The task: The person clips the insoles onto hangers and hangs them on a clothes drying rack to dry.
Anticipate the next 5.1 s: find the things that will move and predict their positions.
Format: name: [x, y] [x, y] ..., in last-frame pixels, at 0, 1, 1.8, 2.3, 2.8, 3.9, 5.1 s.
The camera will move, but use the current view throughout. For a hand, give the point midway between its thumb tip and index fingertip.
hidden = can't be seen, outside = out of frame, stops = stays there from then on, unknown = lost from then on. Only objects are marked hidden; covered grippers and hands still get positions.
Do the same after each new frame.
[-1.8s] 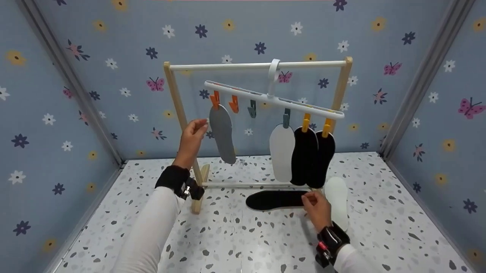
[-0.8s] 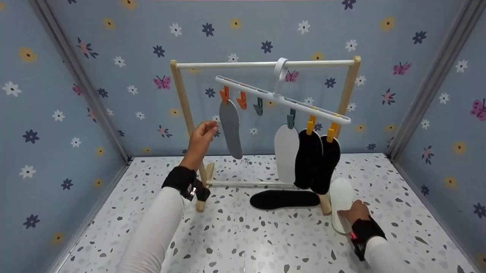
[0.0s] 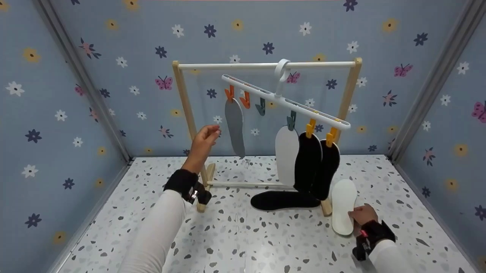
cream textured insole: [344, 206] [354, 199] [351, 214] [334, 219] [318, 220] [301, 225] [284, 228]
left hand: [214, 126] [222, 125] [225, 116] [229, 106] [237, 98] [241, 89] [238, 102]
right hand: [346, 208] [350, 207] [349, 222] [338, 228] [323, 226] [306, 235] [291, 238]

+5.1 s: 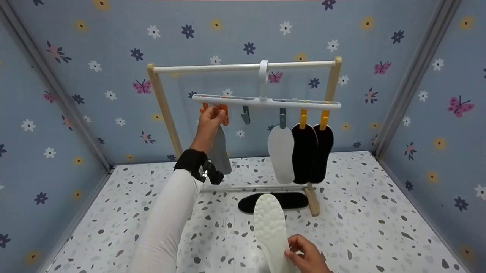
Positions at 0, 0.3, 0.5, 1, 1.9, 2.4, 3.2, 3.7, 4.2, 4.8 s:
cream textured insole: [271, 233] [266, 231] [261, 228] [247, 202] [238, 173] [236, 169] [235, 167] [234, 166] [238, 165] [227, 142]
left hand: [219, 105] [220, 108] [220, 110] [220, 111] [222, 113] [222, 113] [222, 113] [222, 113] [222, 115] [216, 127]
right hand: [279, 242] [273, 239] [268, 234] [254, 207] [246, 181] [245, 177] [245, 176] [245, 174] [246, 173] [250, 174]

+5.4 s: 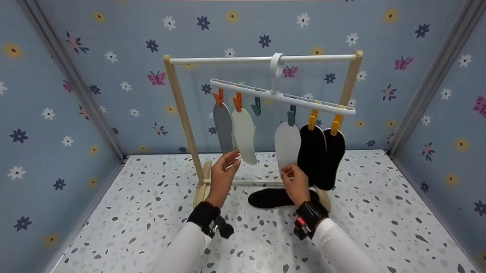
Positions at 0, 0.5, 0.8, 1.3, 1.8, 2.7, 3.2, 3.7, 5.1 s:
black insole: [280, 197] [280, 197] [280, 197] [283, 198] [287, 195] [283, 194] [275, 197] [263, 193] [248, 184]
left hand: [232, 152] [239, 175] [244, 190] [249, 193] [262, 188] [251, 198] [247, 198] [242, 183] [240, 160]
right hand: [276, 168] [287, 170] [287, 172] [288, 176] [290, 177] [288, 180] [280, 179] [271, 167] [249, 106]

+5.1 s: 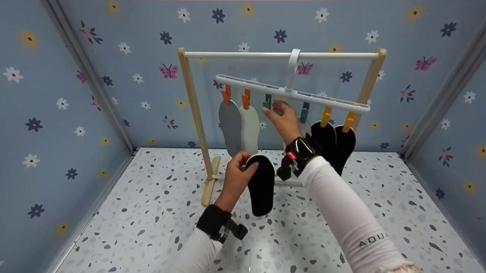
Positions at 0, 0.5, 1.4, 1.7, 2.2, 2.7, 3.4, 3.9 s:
black insole: [261, 184] [261, 186] [263, 174] [262, 168] [262, 160] [268, 156] [269, 150] [270, 145]
left hand: [252, 158] [254, 159] [255, 142] [253, 135] [254, 127] [253, 120] [252, 117] [246, 130]

